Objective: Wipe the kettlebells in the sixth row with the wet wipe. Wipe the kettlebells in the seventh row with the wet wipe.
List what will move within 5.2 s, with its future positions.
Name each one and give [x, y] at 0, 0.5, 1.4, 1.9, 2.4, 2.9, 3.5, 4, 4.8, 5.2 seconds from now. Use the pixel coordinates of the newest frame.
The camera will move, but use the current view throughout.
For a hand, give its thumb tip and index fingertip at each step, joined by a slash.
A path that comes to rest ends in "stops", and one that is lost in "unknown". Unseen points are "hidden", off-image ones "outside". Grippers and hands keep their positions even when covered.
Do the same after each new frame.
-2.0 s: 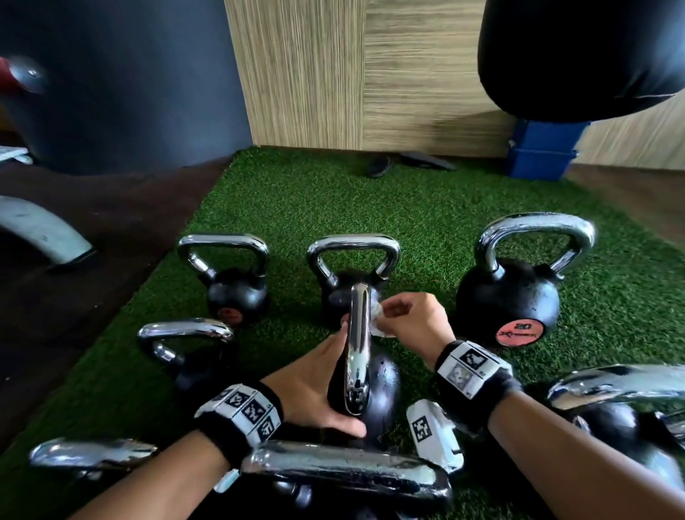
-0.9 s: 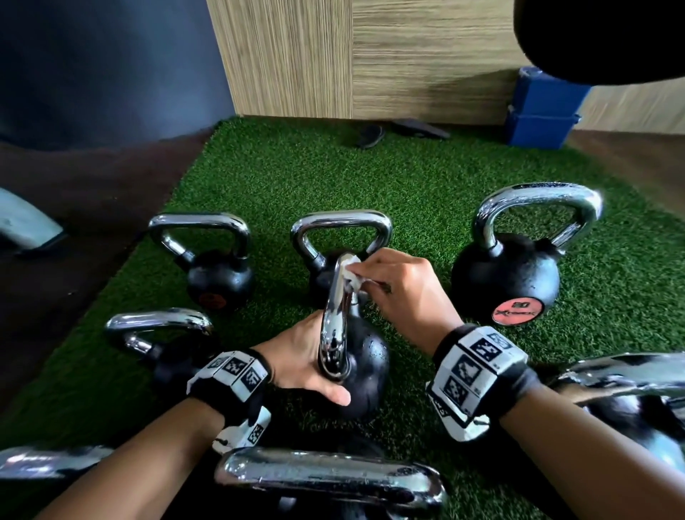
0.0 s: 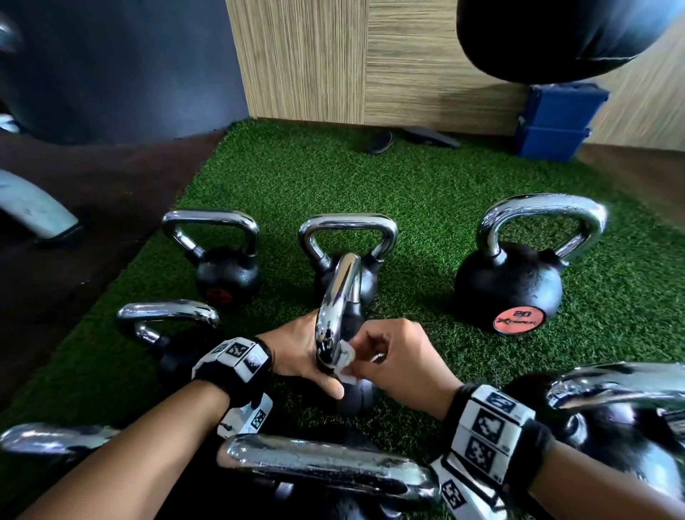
white wet wipe: [345, 362] [337, 347] [325, 321] [332, 309] [341, 288] hidden hidden [398, 333] [351, 403] [327, 440]
black kettlebell with chrome handle: [345, 345] [346, 358] [350, 360] [351, 359] [350, 356] [348, 356] [345, 360] [337, 357] [339, 349] [339, 349]
left hand: [340, 393]/[347, 338] [341, 412]/[361, 342] [346, 412]/[358, 335] [339, 415]/[360, 324] [341, 411]/[363, 317] [314, 401]/[342, 329] [350, 366]/[313, 327] [294, 329]/[354, 294] [226, 481]/[298, 402] outside/[303, 426]
right hand: [340, 371]/[350, 360] [340, 359]/[337, 366] [342, 345]/[333, 325] [335, 320]/[352, 312] [348, 294]/[362, 295] [346, 302]/[353, 311] [361, 288]/[346, 280] [402, 313]/[405, 319] [345, 403]/[328, 360] [340, 448]/[328, 433]

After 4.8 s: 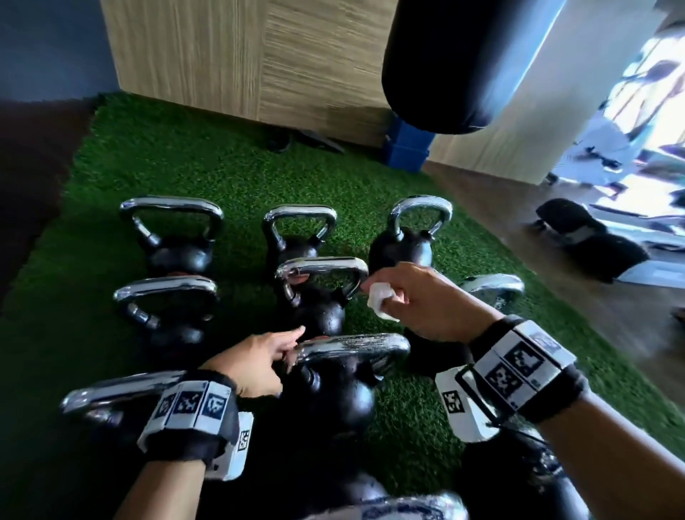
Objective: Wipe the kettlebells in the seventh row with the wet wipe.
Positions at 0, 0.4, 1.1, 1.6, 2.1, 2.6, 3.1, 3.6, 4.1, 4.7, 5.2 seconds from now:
white wet wipe: [381, 299] [368, 323] [362, 337] [394, 335] [408, 355] [400, 381] [395, 315] [385, 315] [352, 345] [311, 348] [274, 374]
black kettlebell with chrome handle: [340, 384] [339, 378] [329, 382] [334, 382] [337, 382] [332, 381] [402, 412] [402, 412] [345, 384] stops
left hand: [274, 390]/[309, 333] [345, 411]/[308, 353] [334, 417]/[306, 354] [338, 418]/[307, 355] [339, 419]/[309, 354] [319, 426]/[303, 372] [365, 291]/[379, 294] [381, 320]/[383, 307] [362, 349]/[354, 346] [315, 353]/[313, 349] [278, 373]/[284, 364]
right hand: [380, 299]/[361, 283] [375, 325]/[370, 318] [363, 337]/[364, 336] [397, 334]/[401, 345] [408, 347]/[407, 348] [400, 372]/[399, 376] [412, 326]/[436, 304] [410, 322]/[417, 290] [358, 384]/[365, 367] [362, 384]/[367, 370] [364, 384]/[368, 371]

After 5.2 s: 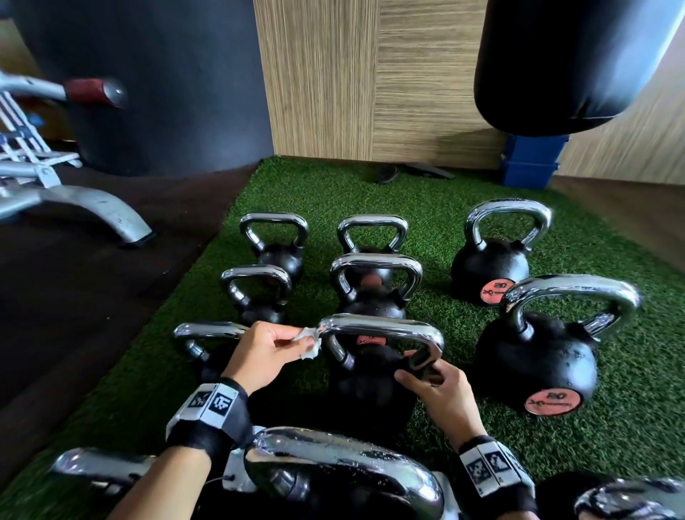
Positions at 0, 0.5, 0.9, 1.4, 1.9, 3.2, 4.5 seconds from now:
white wet wipe: [308, 342] [323, 363] [345, 337] [366, 328] [376, 299] [357, 375] [356, 295]
left hand: [312, 343]/[317, 335] [330, 364]/[328, 360] [354, 335]/[323, 346] [369, 334]/[366, 337] [384, 301]/[378, 300] [357, 388]/[351, 366] [356, 296]/[352, 293]
right hand: [397, 374]/[405, 364] [396, 375]/[406, 367] [411, 416]/[417, 411] [377, 369]/[400, 334] [376, 367]/[394, 340] [380, 369]/[392, 342] [363, 308]/[367, 284]

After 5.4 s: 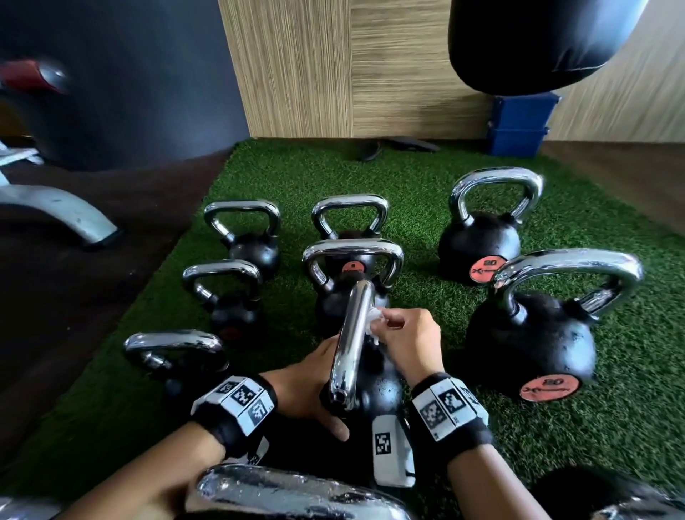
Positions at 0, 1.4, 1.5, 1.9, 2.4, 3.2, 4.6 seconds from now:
white wet wipe: [375, 319] [361, 393] [361, 399] [365, 402] [361, 392] [336, 331] hidden
left hand: [346, 435]/[358, 329] [351, 437]/[358, 379] [350, 435]/[353, 387] [348, 433]/[357, 362] [350, 433]/[357, 352] [349, 434]/[356, 350] [327, 397]/[346, 336]
right hand: [371, 321]/[372, 313] [361, 408]/[369, 389] [359, 412]/[369, 395] [362, 408]/[362, 389] [353, 391]/[339, 387] [348, 351]/[346, 335] [375, 313]/[378, 306]

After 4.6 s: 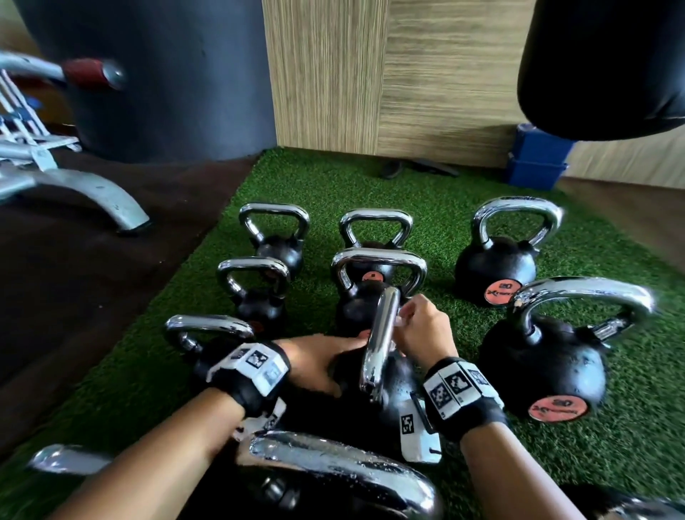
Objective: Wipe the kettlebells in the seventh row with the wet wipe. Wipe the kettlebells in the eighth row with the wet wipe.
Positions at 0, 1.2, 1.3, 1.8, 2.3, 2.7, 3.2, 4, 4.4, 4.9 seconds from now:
white wet wipe: hidden [426, 355] [427, 351] [429, 394] [344, 478] [391, 475] outside outside outside [334, 478]
black kettlebell with chrome handle: [377, 371] [369, 373] [367, 374] [358, 411] stops
black kettlebell with chrome handle: [337, 485] [337, 485] [337, 485] [337, 485] [333, 515] outside outside outside outside outside
left hand: [348, 393]/[368, 338] [336, 334]/[359, 300] [338, 333]/[357, 297] [234, 407]/[281, 368] outside/[314, 459] outside/[313, 473] outside/[301, 472] outside outside/[360, 485] [335, 469]/[344, 442]
right hand: [397, 319]/[401, 314] [433, 351]/[429, 347] [431, 348]/[428, 345] [421, 393]/[417, 377] [348, 472]/[326, 436] [392, 472]/[389, 440] outside/[437, 511] outside outside outside/[376, 516]

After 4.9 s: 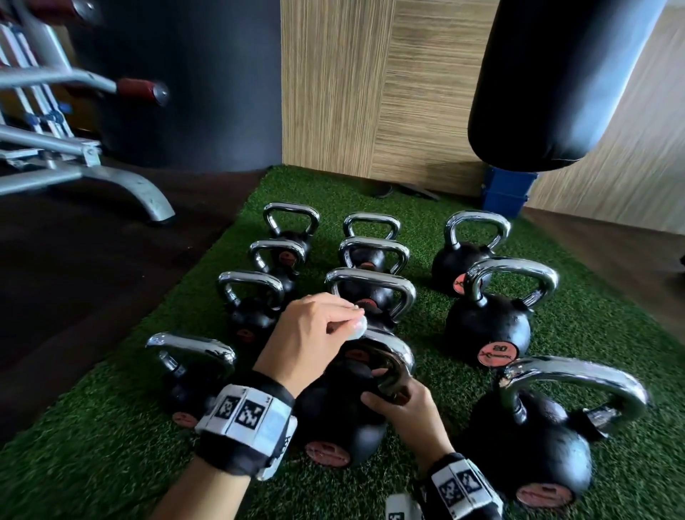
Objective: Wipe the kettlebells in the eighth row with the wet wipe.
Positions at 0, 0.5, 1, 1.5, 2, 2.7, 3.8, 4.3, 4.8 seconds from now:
white wet wipe: [356, 326] [300, 322] [289, 364] [313, 341] [359, 326] [358, 318] [353, 364] [350, 408] [340, 342]
black kettlebell with chrome handle: [345, 395] [345, 392] [345, 392] [355, 390] [364, 394] stops
left hand: [357, 320]/[362, 309] [297, 317]/[297, 307] [287, 366]/[286, 355] [311, 350]/[307, 340] [355, 338]/[349, 332] [360, 322]/[365, 311] [358, 358]/[359, 360] [352, 415]/[357, 398] [335, 341]/[337, 331]
right hand: [361, 402]/[372, 384] [362, 400]/[373, 385] [362, 402]/[374, 387] [394, 440]/[395, 421] [379, 376]/[382, 352] [362, 378]/[374, 356] [362, 376]/[374, 356] [365, 379]/[375, 359] [397, 328]/[398, 324]

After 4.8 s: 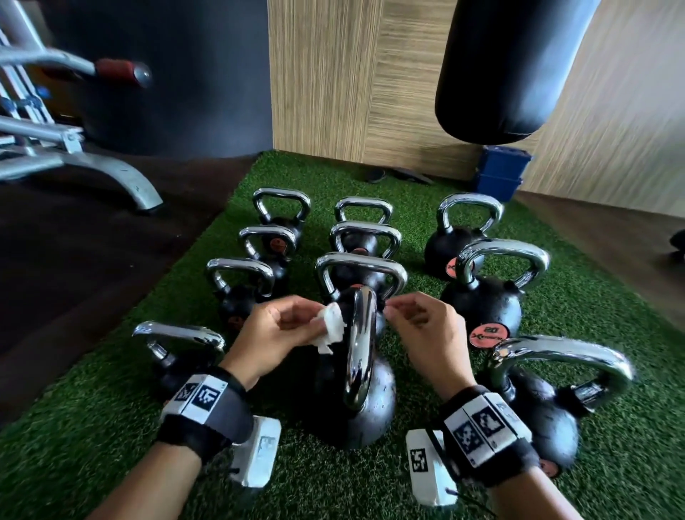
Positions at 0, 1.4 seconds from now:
white wet wipe: [329, 326] [377, 321]
left hand: [323, 325]/[326, 314] [351, 346]/[355, 341]
right hand: [386, 310]/[388, 306] [367, 331]/[377, 340]

